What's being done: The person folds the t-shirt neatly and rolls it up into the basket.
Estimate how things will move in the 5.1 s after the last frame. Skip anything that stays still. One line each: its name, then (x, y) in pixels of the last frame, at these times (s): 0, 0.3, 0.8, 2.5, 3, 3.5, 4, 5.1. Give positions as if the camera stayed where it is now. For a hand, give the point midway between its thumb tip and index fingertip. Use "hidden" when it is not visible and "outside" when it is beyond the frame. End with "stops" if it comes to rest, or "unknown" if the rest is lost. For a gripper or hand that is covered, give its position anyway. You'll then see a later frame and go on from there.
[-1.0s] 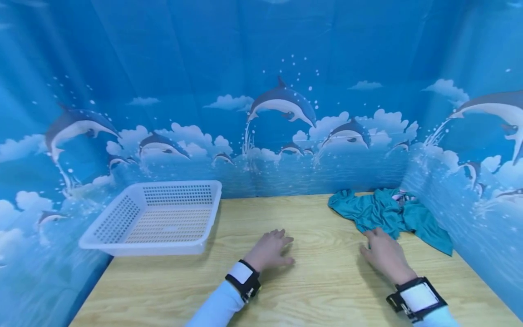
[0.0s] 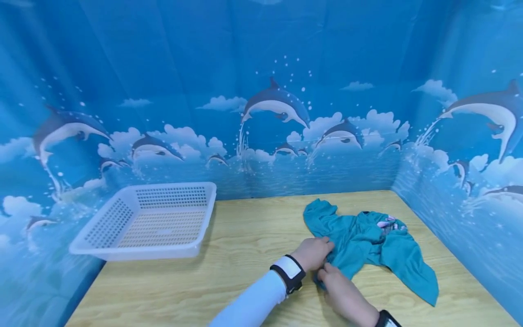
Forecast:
teal t-shirt: (368, 242) (353, 249) (340, 240) (350, 250) (336, 251) (322, 260) (322, 261) (319, 247)
left hand: (328, 254) (306, 262) (305, 288) (313, 262) (286, 262) (245, 287) (246, 290) (228, 252)
right hand: (320, 288) (294, 302) (324, 255) unknown

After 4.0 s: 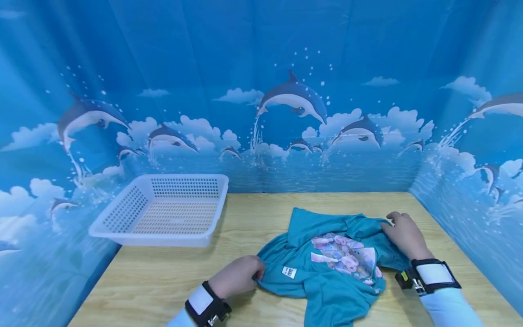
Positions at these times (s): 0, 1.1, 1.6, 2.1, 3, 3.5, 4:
teal t-shirt: (333, 261) (334, 247) (326, 262) (327, 263) (313, 272) (312, 235) (324, 166)
left hand: (255, 285) (239, 245) (240, 300) (249, 301) (212, 296) (241, 189) (223, 137)
right hand: (382, 222) (392, 244) (354, 303) (370, 315) (393, 312) (390, 209) (441, 127)

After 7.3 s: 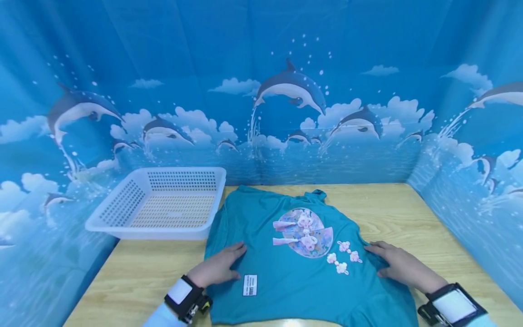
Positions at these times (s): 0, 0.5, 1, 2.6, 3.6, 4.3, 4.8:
left hand: (243, 263) (221, 256) (228, 252) (234, 245) (234, 246) (249, 213) (247, 220)
right hand: (369, 262) (376, 261) (367, 245) (376, 230) (385, 243) (355, 210) (351, 213)

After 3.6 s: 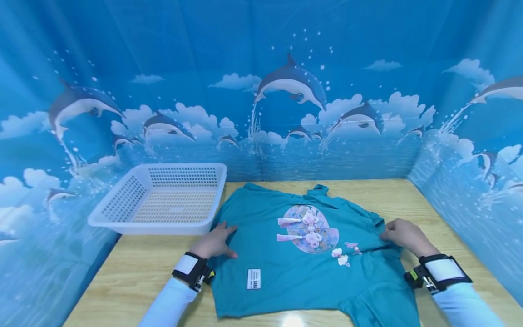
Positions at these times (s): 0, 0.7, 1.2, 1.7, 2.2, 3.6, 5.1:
left hand: (235, 241) (250, 209) (248, 216) (252, 209) (254, 205) (256, 208) (252, 237)
right hand: (385, 238) (355, 206) (351, 209) (349, 213) (338, 213) (326, 204) (358, 213)

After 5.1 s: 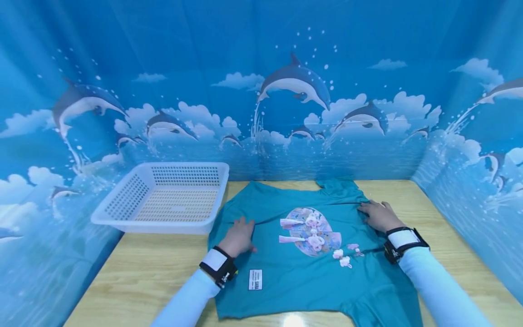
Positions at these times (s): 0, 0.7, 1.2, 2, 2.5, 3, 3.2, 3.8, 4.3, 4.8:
left hand: (254, 237) (228, 294) (230, 319) (230, 297) (225, 297) (221, 316) (222, 303) (232, 250) stops

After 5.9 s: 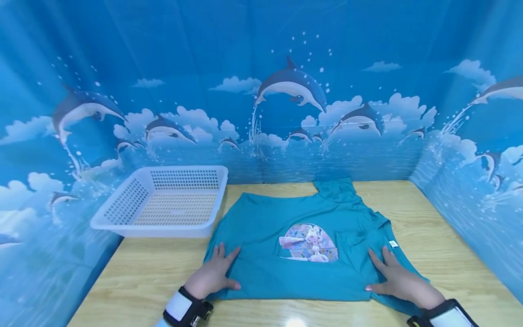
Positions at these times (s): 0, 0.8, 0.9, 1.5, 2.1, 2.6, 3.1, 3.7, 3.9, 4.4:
teal t-shirt: (309, 250) (310, 266) (310, 266) (309, 265) (310, 272) (309, 268) (311, 265) (315, 277) (317, 280) (315, 282)
left hand: (238, 268) (242, 267) (250, 251) (264, 214) (256, 232) (254, 220) (248, 212) (244, 251) (245, 261) (239, 280)

